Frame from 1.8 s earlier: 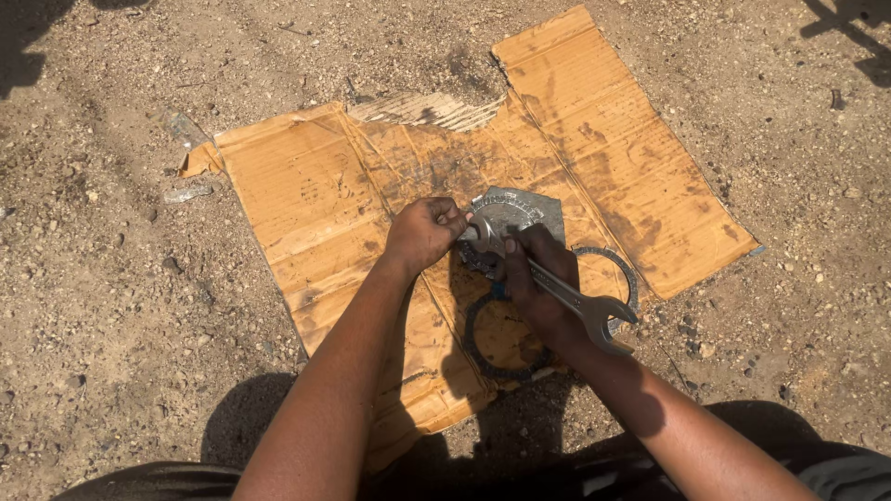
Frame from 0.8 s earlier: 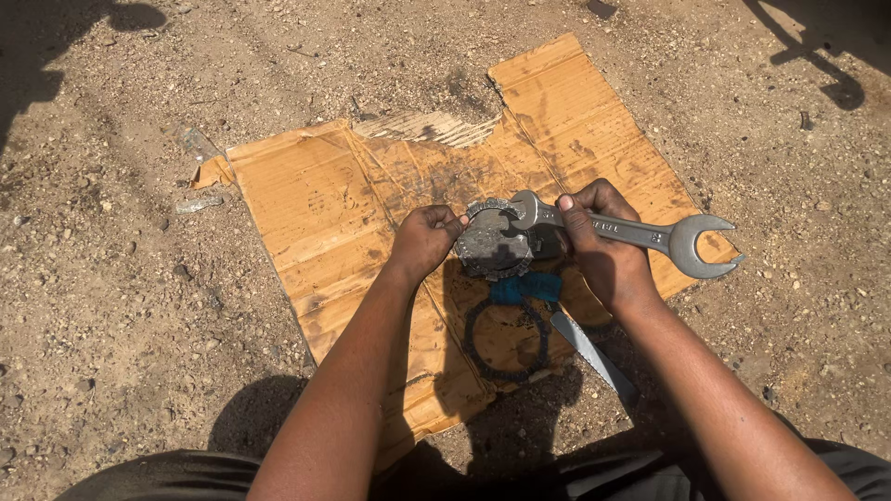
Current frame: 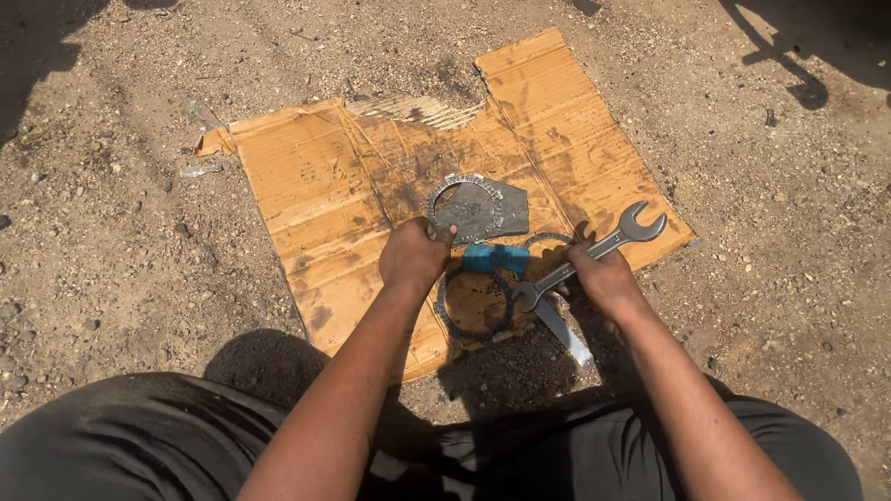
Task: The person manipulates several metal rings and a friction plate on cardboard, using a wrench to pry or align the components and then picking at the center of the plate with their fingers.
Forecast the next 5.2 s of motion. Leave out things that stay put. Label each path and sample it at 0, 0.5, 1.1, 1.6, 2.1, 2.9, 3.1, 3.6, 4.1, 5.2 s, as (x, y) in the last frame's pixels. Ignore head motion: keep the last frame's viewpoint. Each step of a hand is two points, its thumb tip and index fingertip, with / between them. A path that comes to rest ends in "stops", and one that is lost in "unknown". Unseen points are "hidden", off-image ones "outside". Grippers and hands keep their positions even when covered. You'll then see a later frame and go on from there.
steel open-end wrench: (585, 259) (557, 251) (537, 238) (542, 223) (532, 242) (540, 237) (563, 207) (557, 217) (547, 229) (561, 208)
left hand: (451, 231)/(429, 243) (467, 243)/(420, 187) (473, 242)/(421, 186) (472, 235)/(422, 183) (472, 234)/(422, 181) stops
right hand: (573, 250)/(570, 253) (557, 259)/(553, 248) (540, 249)/(541, 244) (547, 232)/(545, 230) (530, 242)/(539, 249) (530, 237)/(540, 255) (555, 200)/(548, 209) (543, 207)/(533, 225) (542, 218)/(539, 229) (555, 199)/(544, 213)

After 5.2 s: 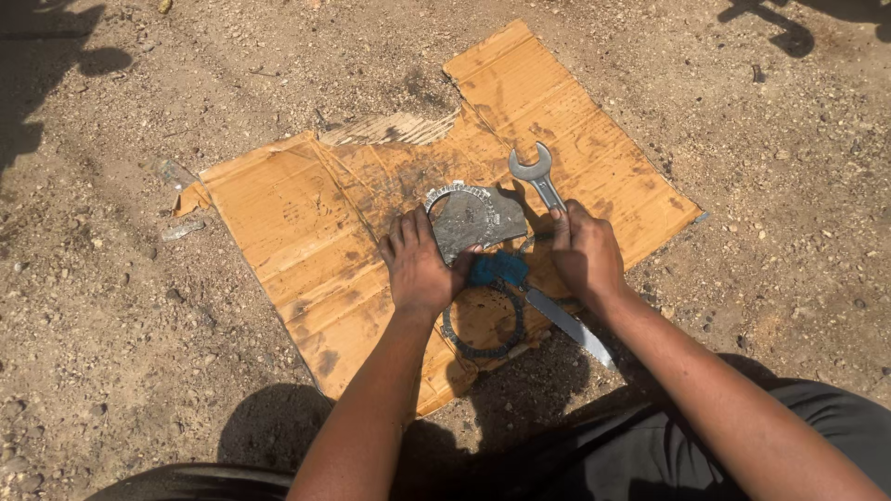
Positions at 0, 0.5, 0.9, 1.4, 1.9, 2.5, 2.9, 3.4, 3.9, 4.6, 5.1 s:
steel open-end wrench: (561, 217) (540, 231) (530, 259) (556, 235) (619, 190) (563, 217) (555, 241) (560, 211) (557, 218) (548, 230) (545, 223)
right hand: (552, 209)/(543, 223) (534, 228)/(540, 250) (527, 263)/(533, 276) (538, 237)/(560, 241) (612, 186)/(615, 201) (570, 240)/(568, 224) (549, 242)/(563, 246) (561, 219)/(556, 226) (548, 213)/(551, 224) (551, 247)/(557, 243) (531, 222)/(544, 237)

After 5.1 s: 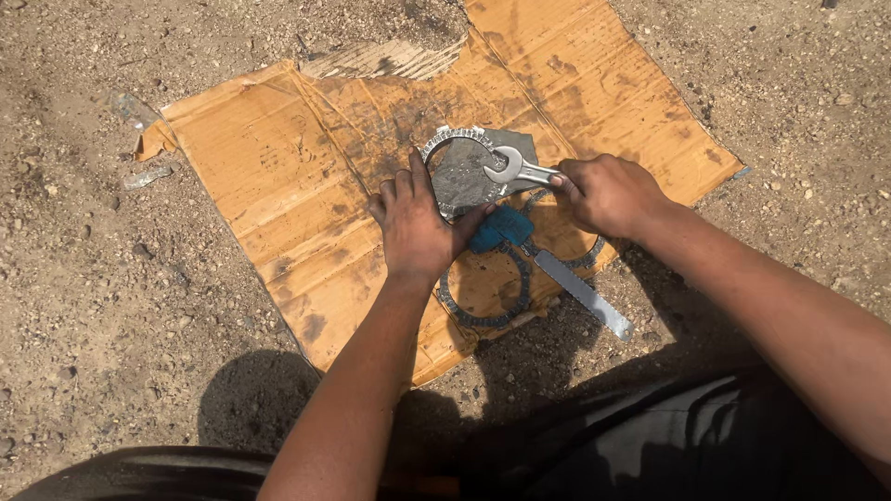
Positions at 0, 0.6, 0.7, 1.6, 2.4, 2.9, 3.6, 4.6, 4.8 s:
steel open-end wrench: (568, 182) (568, 187) (580, 169) (572, 167) (590, 135) (586, 147) (634, 194) (585, 188) (596, 178)
left hand: (492, 214)/(405, 157) (490, 211)/(402, 157) (490, 214)/(401, 156) (495, 210)/(408, 153) (503, 210)/(415, 162) (505, 207)/(420, 155) (488, 213)/(416, 151) (498, 210)/(421, 164) (499, 209)/(424, 157)
right hand: (551, 181)/(565, 198) (574, 190)/(573, 195) (570, 166)/(576, 180) (562, 164)/(574, 174) (575, 124)/(580, 138) (562, 163)/(571, 174) (631, 180)/(619, 204) (581, 182)/(582, 195) (587, 172)/(592, 180)

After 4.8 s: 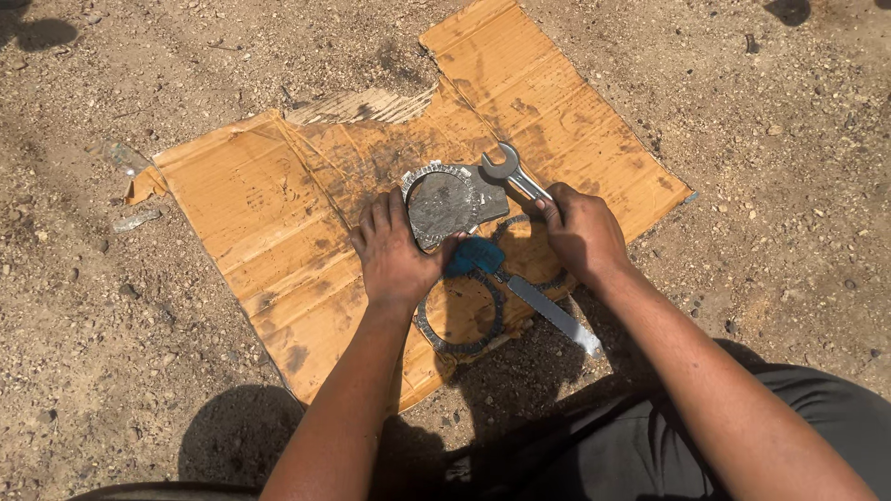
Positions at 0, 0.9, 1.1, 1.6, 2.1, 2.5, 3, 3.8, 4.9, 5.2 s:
steel open-end wrench: (551, 206) (546, 193) (549, 197) (559, 175) (535, 198) (512, 213) (519, 220) (514, 237) (552, 205) (550, 218)
right hand: (543, 200)/(549, 207) (537, 193)/(547, 196) (544, 219)/(549, 211) (552, 178)/(561, 190) (532, 207)/(531, 218) (508, 220)/(518, 220) (513, 224)/(519, 222) (497, 214)/(508, 224) (563, 217)/(566, 209) (557, 215)/(566, 214)

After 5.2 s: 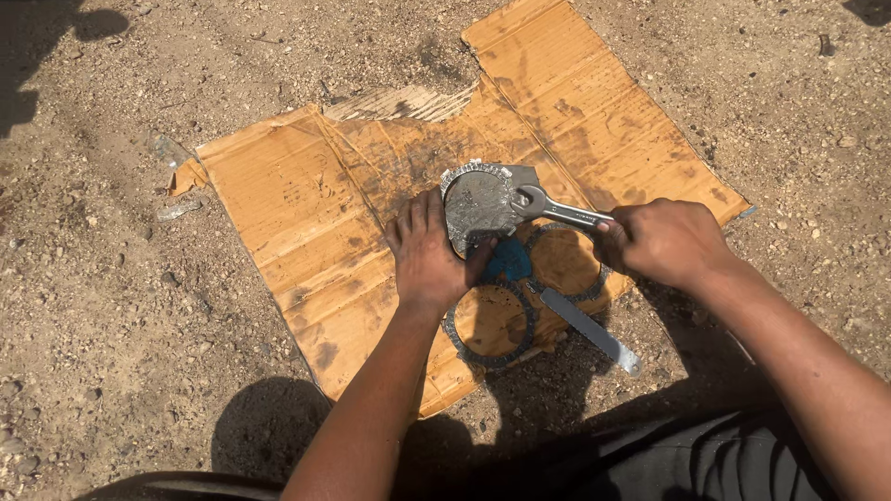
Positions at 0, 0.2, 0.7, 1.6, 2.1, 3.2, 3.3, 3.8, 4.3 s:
steel open-end wrench: (596, 221) (646, 169) (589, 216) (594, 219) (591, 224) (601, 206) (617, 191) (583, 221) (604, 191)
right hand: (604, 218)/(614, 218) (629, 182)/(634, 207) (588, 207)/(600, 234) (595, 208)/(609, 235) (589, 216)/(596, 242) (599, 207)/(616, 222) (601, 207)/(615, 226) (581, 223)/(600, 240) (594, 204)/(612, 224)

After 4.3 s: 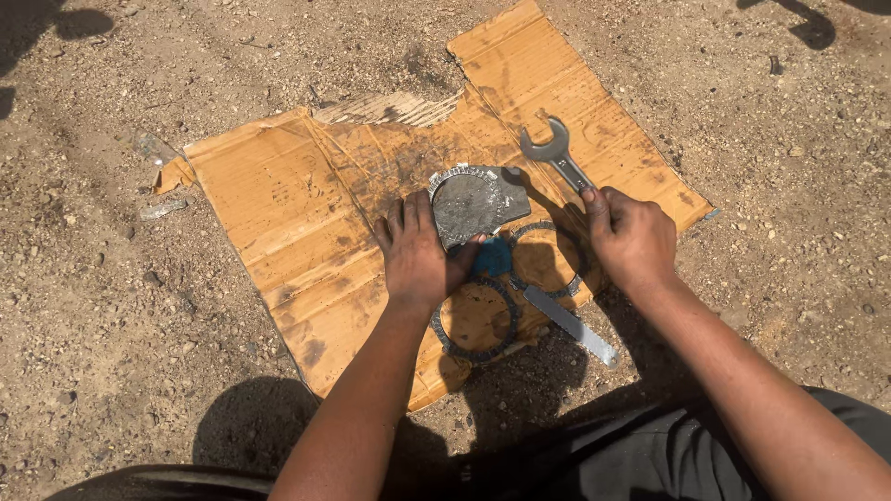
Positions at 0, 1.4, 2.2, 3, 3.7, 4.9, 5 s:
steel open-end wrench: (588, 192) (565, 237) (588, 184) (565, 208) (570, 227) (586, 180) (570, 232)
right hand: (579, 204)/(594, 224) (558, 225)/(571, 241) (581, 204)/(577, 158) (570, 224)/(549, 175) (584, 238)/(565, 208) (578, 203)/(587, 217) (576, 213)/(576, 224)

